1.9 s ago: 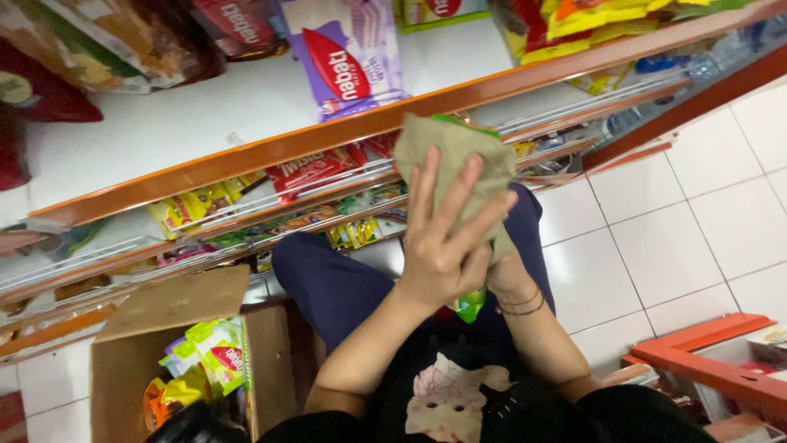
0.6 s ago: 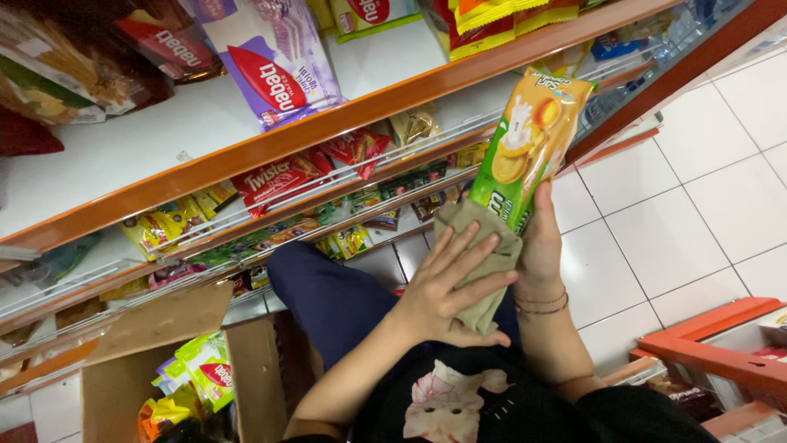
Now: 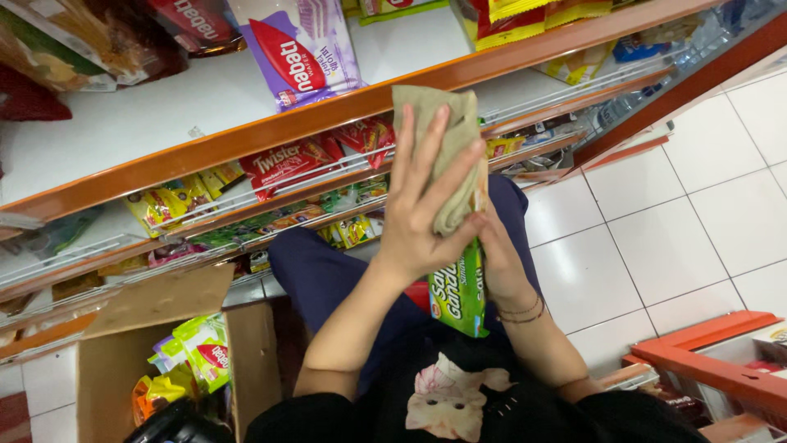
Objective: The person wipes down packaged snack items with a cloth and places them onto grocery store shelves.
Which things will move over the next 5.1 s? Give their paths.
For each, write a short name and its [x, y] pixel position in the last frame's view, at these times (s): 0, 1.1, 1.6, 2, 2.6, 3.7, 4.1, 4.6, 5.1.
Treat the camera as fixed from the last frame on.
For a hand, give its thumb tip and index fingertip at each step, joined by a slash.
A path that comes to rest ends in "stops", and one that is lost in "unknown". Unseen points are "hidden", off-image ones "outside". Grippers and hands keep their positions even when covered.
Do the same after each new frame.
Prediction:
green and yellow Sari Gandum biscuit pack: [460, 246] [355, 242] [271, 288] [239, 337] [204, 364] [258, 334] [206, 247] [161, 312] [204, 264]
olive green cloth: [440, 154] [222, 265] [207, 362] [181, 375] stops
black and white checkered cloth: hidden outside outside outside outside [96, 350] [232, 342] [226, 374] [233, 318]
left hand: [491, 220]/[482, 158] [180, 275]/[200, 231] [236, 331]/[211, 346] [203, 427]/[147, 439] outside [176, 346]/[130, 359] [255, 375]/[218, 356] [286, 368]/[234, 366] [278, 348]/[243, 327]
right hand: [481, 215]/[466, 172] [372, 225]/[346, 210] [266, 267]/[246, 267] [223, 318]/[212, 328] [185, 350]/[172, 354] [228, 317]/[207, 293] [230, 236]/[200, 262] [172, 326]/[145, 290] [243, 242]/[218, 259]

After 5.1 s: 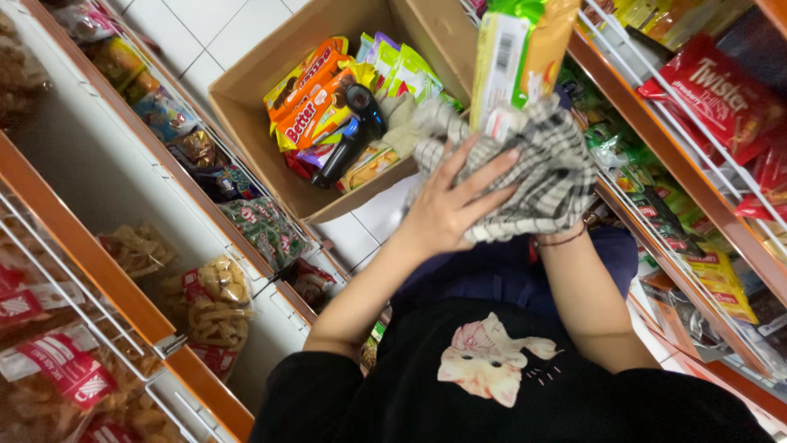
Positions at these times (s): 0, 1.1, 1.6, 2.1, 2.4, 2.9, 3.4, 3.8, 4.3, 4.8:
green and yellow Sari Gandum biscuit pack: [516, 86] [439, 185] [475, 155] [487, 157] [487, 157] [482, 156] [489, 155] [595, 184] outside outside
black and white checkered cloth: [523, 172] [290, 88] [295, 125] [295, 125] [295, 125] [295, 125] [295, 125] [295, 125] [295, 125] hidden
black barcode scanner: [354, 129] [354, 129] [378, 115] [382, 143] [408, 176] [365, 125] [352, 137] [352, 137] [352, 137] hidden
left hand: [490, 225]/[511, 185] [313, 109]/[290, 61] [387, 158]/[364, 114] [395, 202]/[394, 160] [399, 230]/[410, 193] [376, 163]/[361, 133] [421, 148]/[403, 117] [563, 205]/[581, 113] [758, 435]/outside outside
right hand: [565, 118]/[525, 97] [457, 174]/[431, 172] [498, 148]/[468, 146] [506, 136]/[469, 148] [506, 136]/[473, 154] [498, 146]/[474, 142] [487, 184]/[505, 113] [585, 245]/[655, 171] outside outside

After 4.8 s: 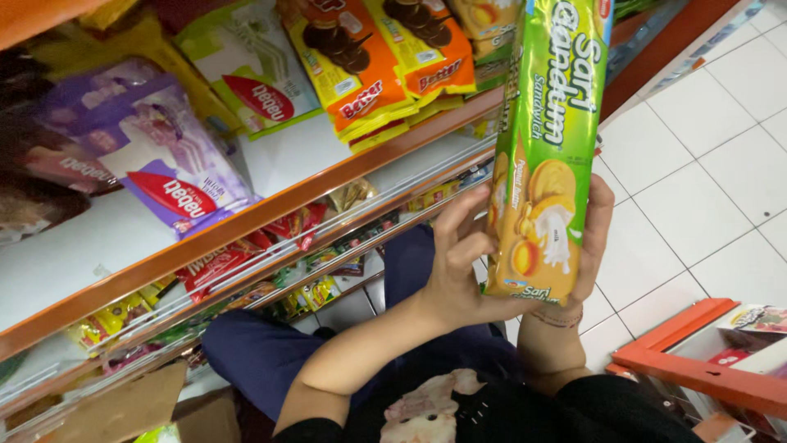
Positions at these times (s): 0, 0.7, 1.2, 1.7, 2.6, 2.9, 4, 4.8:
green and yellow Sari Gandum biscuit pack: [551, 141] [618, 67] [643, 25] outside outside outside outside [450, 5]
left hand: [552, 294]/[493, 239] [500, 78]/[511, 22] [493, 50]/[500, 12] [503, 50]/[506, 12] [511, 61]/[514, 39] [511, 56]/[511, 40] [516, 59]/[526, 17] [341, 285]/[333, 282]
right hand: [585, 243]/[579, 171] [666, 194]/[654, 139] [743, 138]/[701, 98] [645, 35]/[645, 54] [561, 36]/[604, 20] [535, 68]/[595, 40] [551, 62]/[602, 25] [387, 228]/[394, 200]

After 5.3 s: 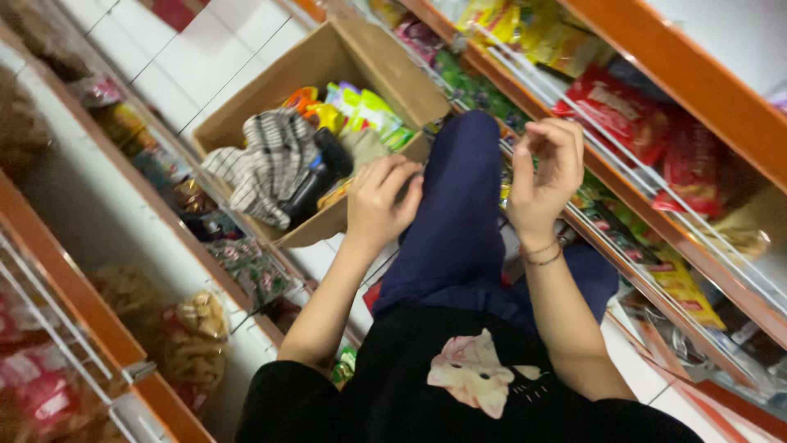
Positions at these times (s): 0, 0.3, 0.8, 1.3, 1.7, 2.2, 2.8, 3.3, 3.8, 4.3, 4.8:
black barcode scanner: [320, 170] [320, 170] [333, 136] [292, 136] [282, 136] [351, 152] [328, 122] [324, 130] stops
orange and yellow Better biscuit pack: [322, 117] [322, 117] [322, 117] [327, 107] [347, 90] [396, 86] [407, 90] [415, 124] [548, 142] outside outside
left hand: [417, 178]/[414, 168] [354, 152]/[338, 132] [345, 166]/[320, 145] [325, 157]/[297, 148] [317, 162]/[300, 144] [388, 185]/[362, 145] [356, 160]/[341, 138] [381, 140]/[366, 114] [520, 179]/[519, 89] [670, 345]/[757, 256] [677, 313]/[725, 261]
right hand: [522, 141]/[529, 128] [423, 118]/[419, 108] [373, 103]/[364, 78] [356, 123]/[336, 88] [373, 106]/[379, 69] [452, 98]/[451, 69] [440, 133]/[476, 95] [447, 182]/[450, 176] [529, 263]/[594, 198] [678, 349]/outside [786, 401]/outside

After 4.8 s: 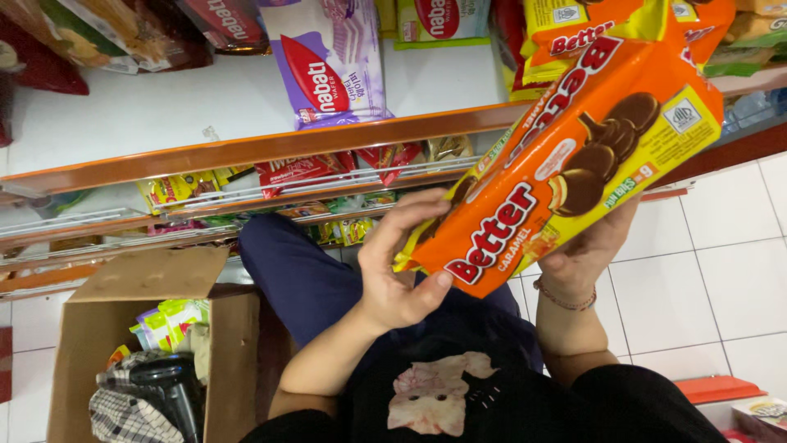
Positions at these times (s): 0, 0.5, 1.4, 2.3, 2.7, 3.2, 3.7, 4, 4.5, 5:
orange and yellow Better biscuit pack: [572, 166] [553, 59] outside outside outside outside hidden hidden hidden hidden
green and yellow Sari Gandum biscuit pack: [205, 374] [205, 374] [205, 374] [205, 374] [205, 374] [205, 374] [205, 374] [205, 374] [205, 374] [181, 315]
left hand: [452, 273]/[440, 213] [511, 194]/[467, 105] [575, 43]/outside [574, 40]/outside [557, 63]/outside [376, 192]/[355, 172] [206, 330]/[175, 319] [212, 305]/[195, 300] [262, 255]/[259, 253] [210, 265]/[181, 241]
right hand: [550, 259]/[618, 153] [539, 245]/[606, 120] outside [612, 9]/outside [632, 23]/outside [455, 143]/[474, 121] [223, 263]/[212, 252] [203, 260]/[191, 258] [207, 260]/[191, 261] [213, 223]/[204, 222]

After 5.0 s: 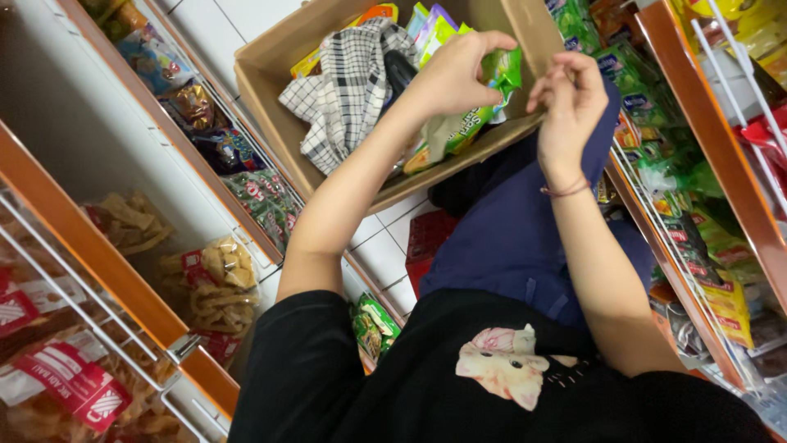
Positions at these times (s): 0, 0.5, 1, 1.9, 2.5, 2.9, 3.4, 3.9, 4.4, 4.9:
olive green cloth: [443, 129] [443, 129] [458, 69] [569, 151] [581, 167] [596, 153] [483, 199] [562, 236] [610, 131] [592, 185]
green and yellow Sari Gandum biscuit pack: [465, 121] [480, 145] [484, 158] [588, 112] [596, 97] [626, 100] [734, 156] [685, 125] [572, 194] [600, 134]
left hand: [498, 93]/[513, 40] [503, 186]/[563, 168] [458, 84]/[459, 47] [581, 226]/[622, 161] [586, 232]/[630, 179] [578, 239]/[635, 203] [484, 247]/[484, 167] [580, 300]/[595, 260] [610, 216]/[669, 158] [594, 250]/[644, 212]
right hand: [555, 66]/[553, 55] [516, 114]/[490, 105] [508, 156]/[475, 121] [590, 147]/[585, 98] [596, 137]/[599, 87] [619, 147]/[625, 87] [696, 196]/[653, 99] [697, 161]/[624, 99] [608, 179]/[576, 134] [627, 164]/[581, 132]

